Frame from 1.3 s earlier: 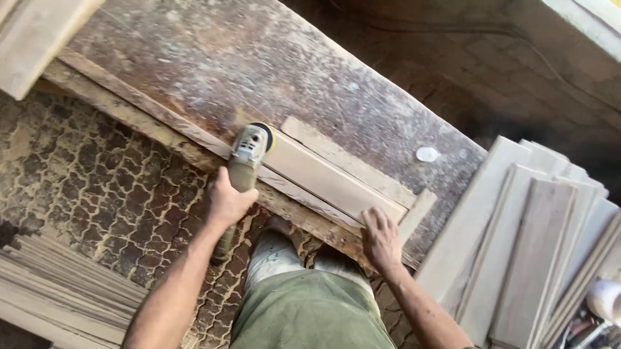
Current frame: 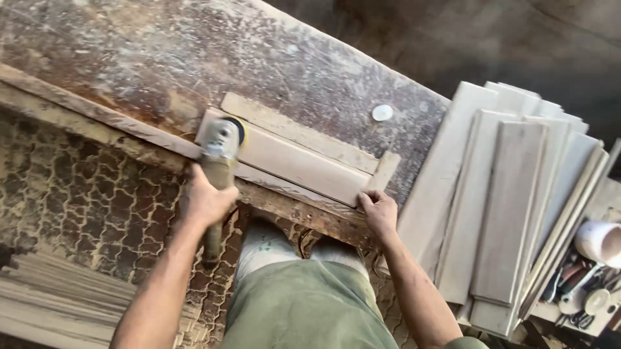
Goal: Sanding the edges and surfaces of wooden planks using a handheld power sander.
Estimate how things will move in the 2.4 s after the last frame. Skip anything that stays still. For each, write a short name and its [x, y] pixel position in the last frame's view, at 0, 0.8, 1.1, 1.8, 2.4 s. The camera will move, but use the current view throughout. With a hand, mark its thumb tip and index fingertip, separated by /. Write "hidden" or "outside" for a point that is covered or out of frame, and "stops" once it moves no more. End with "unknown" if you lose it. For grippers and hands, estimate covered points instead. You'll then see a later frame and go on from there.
handheld power sander with yellow disc: [219, 161] [187, 162] [297, 202] [217, 181] [288, 207]
left hand: [235, 192]/[207, 171] [209, 193]/[181, 171] [294, 234]/[275, 208] [231, 210]/[206, 189] [279, 233]/[267, 210]
right hand: [360, 195]/[362, 195] [362, 182]/[365, 177] [362, 180]/[364, 177] [359, 180]/[363, 178] [360, 175]/[362, 177]

